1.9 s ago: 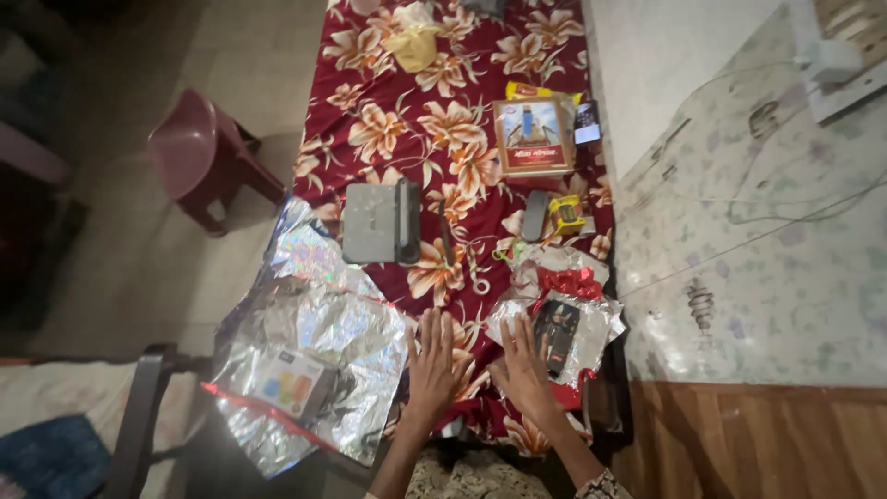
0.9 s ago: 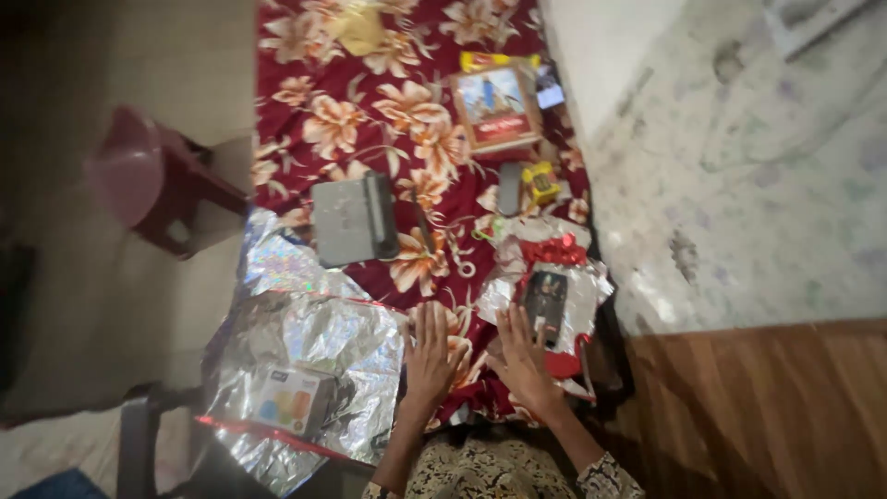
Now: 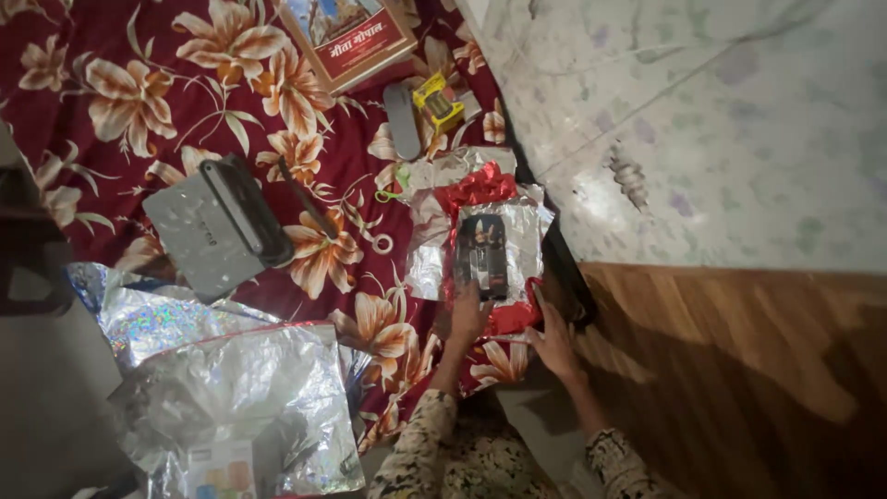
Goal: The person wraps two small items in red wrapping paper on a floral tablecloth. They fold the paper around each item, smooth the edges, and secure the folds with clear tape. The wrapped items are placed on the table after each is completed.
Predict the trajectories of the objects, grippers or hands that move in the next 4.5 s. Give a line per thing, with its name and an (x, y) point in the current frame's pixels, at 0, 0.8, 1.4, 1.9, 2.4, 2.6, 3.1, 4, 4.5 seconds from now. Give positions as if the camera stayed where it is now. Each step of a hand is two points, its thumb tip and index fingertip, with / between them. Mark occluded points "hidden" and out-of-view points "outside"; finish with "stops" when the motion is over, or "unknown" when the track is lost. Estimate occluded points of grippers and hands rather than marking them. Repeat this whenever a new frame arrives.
small black product box: (481, 256) (438, 292) (319, 364) (325, 358) stops
small red and silver wrapping sheet: (504, 249) (523, 258) (538, 263) (550, 258) (622, 211) (592, 190) (510, 150) (458, 277) (427, 320)
large red and silver wrapping sheet: (457, 215) (457, 215) (457, 215) (495, 250) (533, 253) (530, 250) (521, 265) stops
left hand: (495, 300)/(477, 276) (469, 324)/(430, 303) (379, 344)/(338, 340) (462, 262)/(456, 250) (537, 262)/(516, 246) (526, 257)/(502, 241) (445, 301)/(423, 290) (415, 301)/(409, 294) (362, 371)/(323, 373)
right hand: (526, 327)/(543, 297) (554, 285)/(557, 270) (583, 283)/(591, 270) (611, 266)/(614, 258) (665, 243)/(691, 224) (627, 225)/(655, 192) (585, 165)/(579, 142) (456, 363)/(455, 337) (454, 359)/(441, 329)

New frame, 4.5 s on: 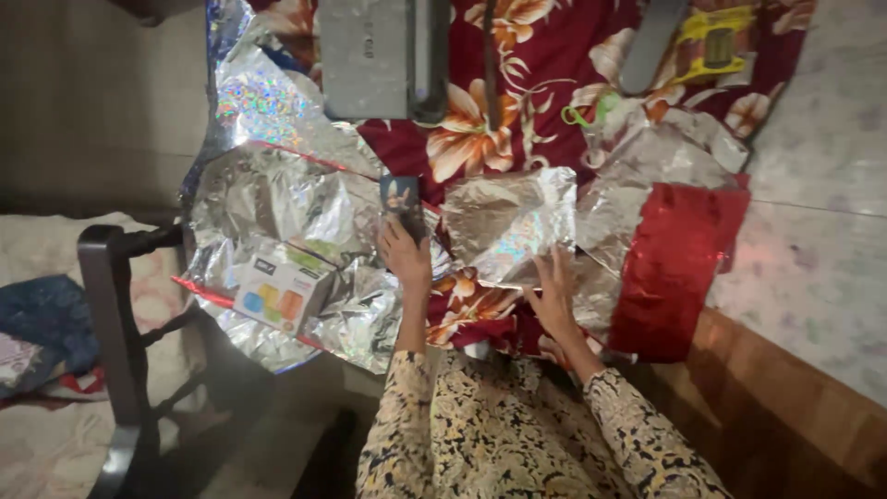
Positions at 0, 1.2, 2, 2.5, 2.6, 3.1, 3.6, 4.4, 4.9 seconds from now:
small black product box: (402, 212) (509, 230) (515, 224) (508, 215) (508, 214) (502, 213) hidden hidden hidden
left hand: (426, 238)/(390, 216) (490, 244)/(507, 207) (500, 247)/(502, 245) (459, 228)/(459, 214) (450, 233)/(445, 214) (487, 247)/(459, 219) (508, 216)/(509, 211) (501, 255)/(505, 238) (504, 254)/(510, 237)
right hand: (526, 286)/(537, 253) (555, 262)/(565, 249) (571, 242)/(582, 235) (531, 261)/(524, 232) (532, 259)/(525, 230) (537, 261)/(523, 227) (537, 259)/(523, 229) (560, 207)/(538, 179) (577, 221)/(575, 204)

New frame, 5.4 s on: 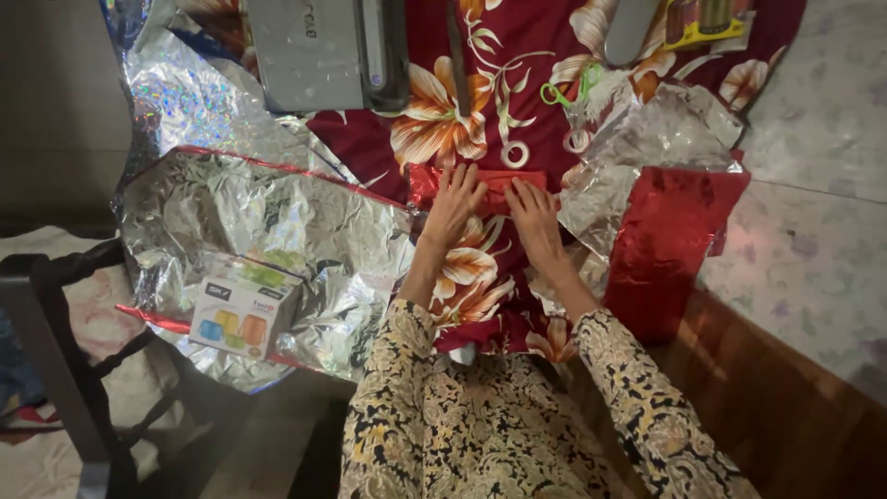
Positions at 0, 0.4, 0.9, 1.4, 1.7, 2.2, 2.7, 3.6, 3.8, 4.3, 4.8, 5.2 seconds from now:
small red and silver wrapping sheet: (478, 190) (475, 194) (470, 193) (474, 193) (471, 193) (473, 187) (468, 189) (461, 181) stops
clear tape roll: (514, 154) (514, 154) (514, 154) (514, 154) (514, 154) (514, 154) (514, 154) (537, 230) (541, 277) (533, 305) (542, 284) (554, 257)
left hand: (465, 206)/(480, 182) (444, 222)/(453, 187) (414, 194)/(416, 176) (438, 198)/(447, 175) (411, 205)/(415, 190) (454, 223)/(468, 195) (483, 179)/(489, 152) (537, 251)/(536, 208) (540, 305)/(533, 266) (531, 334)/(532, 332) (550, 275)/(555, 269) (576, 218)/(585, 200)
right hand: (515, 212)/(507, 186) (525, 205)/(512, 182) (528, 206)/(517, 186) (528, 205)/(518, 185) (528, 207)/(519, 189) (529, 212)/(518, 183) (530, 220)/(518, 182) (550, 216)/(533, 203) (556, 262)/(533, 250) (545, 290)/(527, 276) (541, 272)/(543, 248) (549, 254)/(561, 226)

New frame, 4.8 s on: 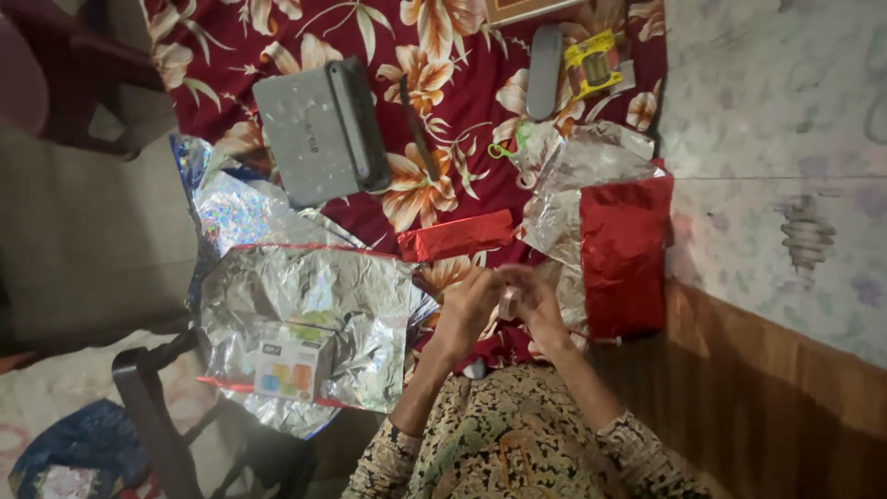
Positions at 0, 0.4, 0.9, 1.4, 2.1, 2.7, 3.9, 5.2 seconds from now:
clear tape roll: (509, 301) (517, 275) (540, 289) (548, 288) (549, 282) (530, 299) (508, 319) (518, 274)
green-handled scissors: (510, 147) (510, 147) (527, 116) (506, 138) (460, 150) (439, 181) (439, 181) (447, 193)
left hand: (498, 288)/(499, 282) (511, 241)/(514, 226) (523, 141)/(533, 129) (487, 158)/(494, 145) (460, 157)/(457, 138) (536, 309)/(524, 298) (510, 335)/(498, 320) (452, 200)/(443, 189)
right hand: (506, 292)/(505, 272) (515, 277)/(517, 252) (543, 285)/(543, 255) (555, 287)/(557, 253) (555, 280)/(559, 245) (537, 295)/(540, 253) (509, 325)/(502, 287) (512, 269)/(515, 231)

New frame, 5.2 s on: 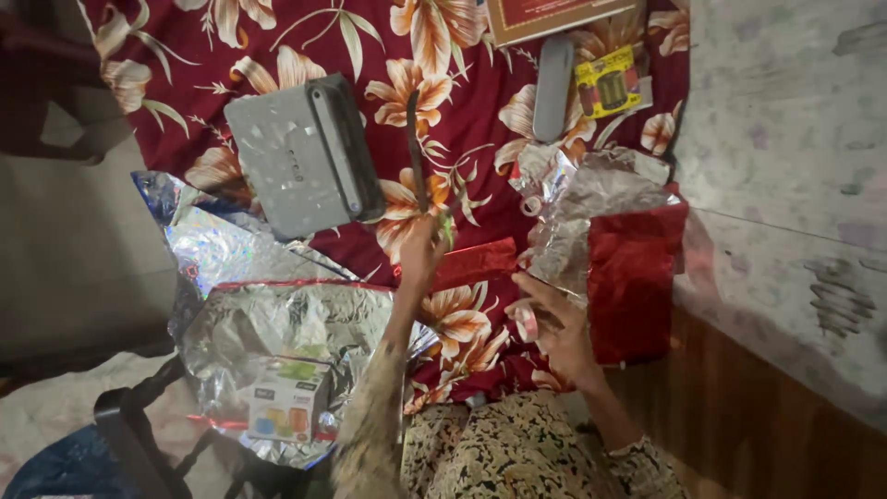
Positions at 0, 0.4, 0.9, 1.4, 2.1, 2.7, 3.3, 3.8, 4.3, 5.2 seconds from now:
clear tape roll: (525, 323) (533, 370) (530, 436) (524, 418) (484, 370) (492, 354) hidden hidden hidden hidden
green-handled scissors: (443, 226) (459, 373) (460, 421) (443, 408) (356, 346) stops
left hand: (448, 233)/(439, 221) (450, 396)/(460, 351) (449, 444)/(457, 407) (428, 432)/(437, 399) (465, 360)/(461, 342) (447, 335)/(435, 313) (451, 330)/(398, 327) (454, 314)/(405, 284) (438, 301)/(402, 269) (439, 309)/(405, 271)
right hand: (518, 318)/(521, 278) (527, 361)/(518, 323) (524, 429)/(507, 397) (509, 406)/(495, 374) (489, 372)/(483, 329) (494, 358)/(489, 321) (467, 311)/(460, 260) (472, 305)/(479, 283) (470, 278)/(439, 263) (460, 286)/(456, 276)

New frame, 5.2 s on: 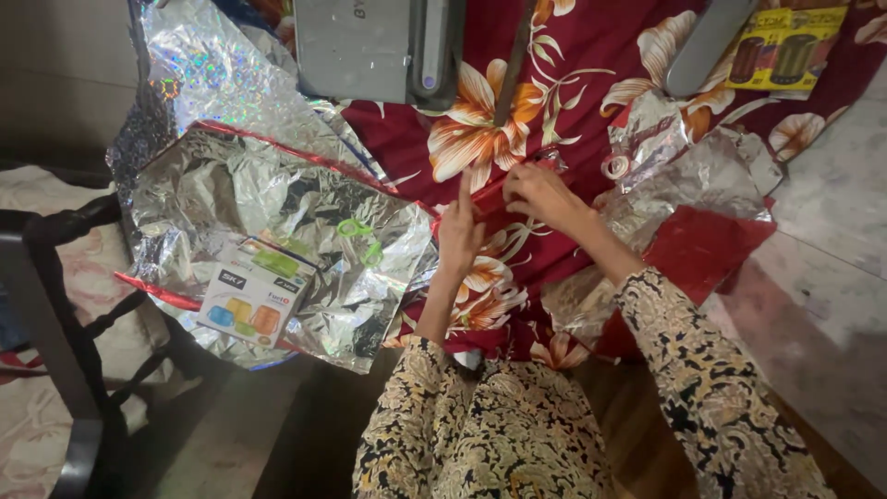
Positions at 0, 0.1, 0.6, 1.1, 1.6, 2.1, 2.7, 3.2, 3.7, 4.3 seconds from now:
small red and silver wrapping sheet: (496, 200) (495, 200) (499, 204) (499, 204) (500, 204) (498, 204) (498, 208) (509, 203) (534, 208) (554, 218)
left hand: (479, 225)/(463, 170) (477, 220)/(457, 170) (473, 208)/(440, 171) (490, 201)/(483, 198) (489, 195)/(488, 198) (488, 189)/(484, 198) (488, 194)/(487, 187) (497, 197)/(488, 178) (512, 225)/(501, 209) (545, 197)/(538, 179)
right hand: (511, 209)/(512, 196) (508, 202)/(510, 189) (507, 192)/(513, 180) (507, 190)/(515, 180) (504, 193)/(511, 180) (502, 191)/(508, 182) (508, 193)/(508, 185) (540, 168)/(545, 159) (551, 219)/(551, 209) (554, 221)/(565, 202)

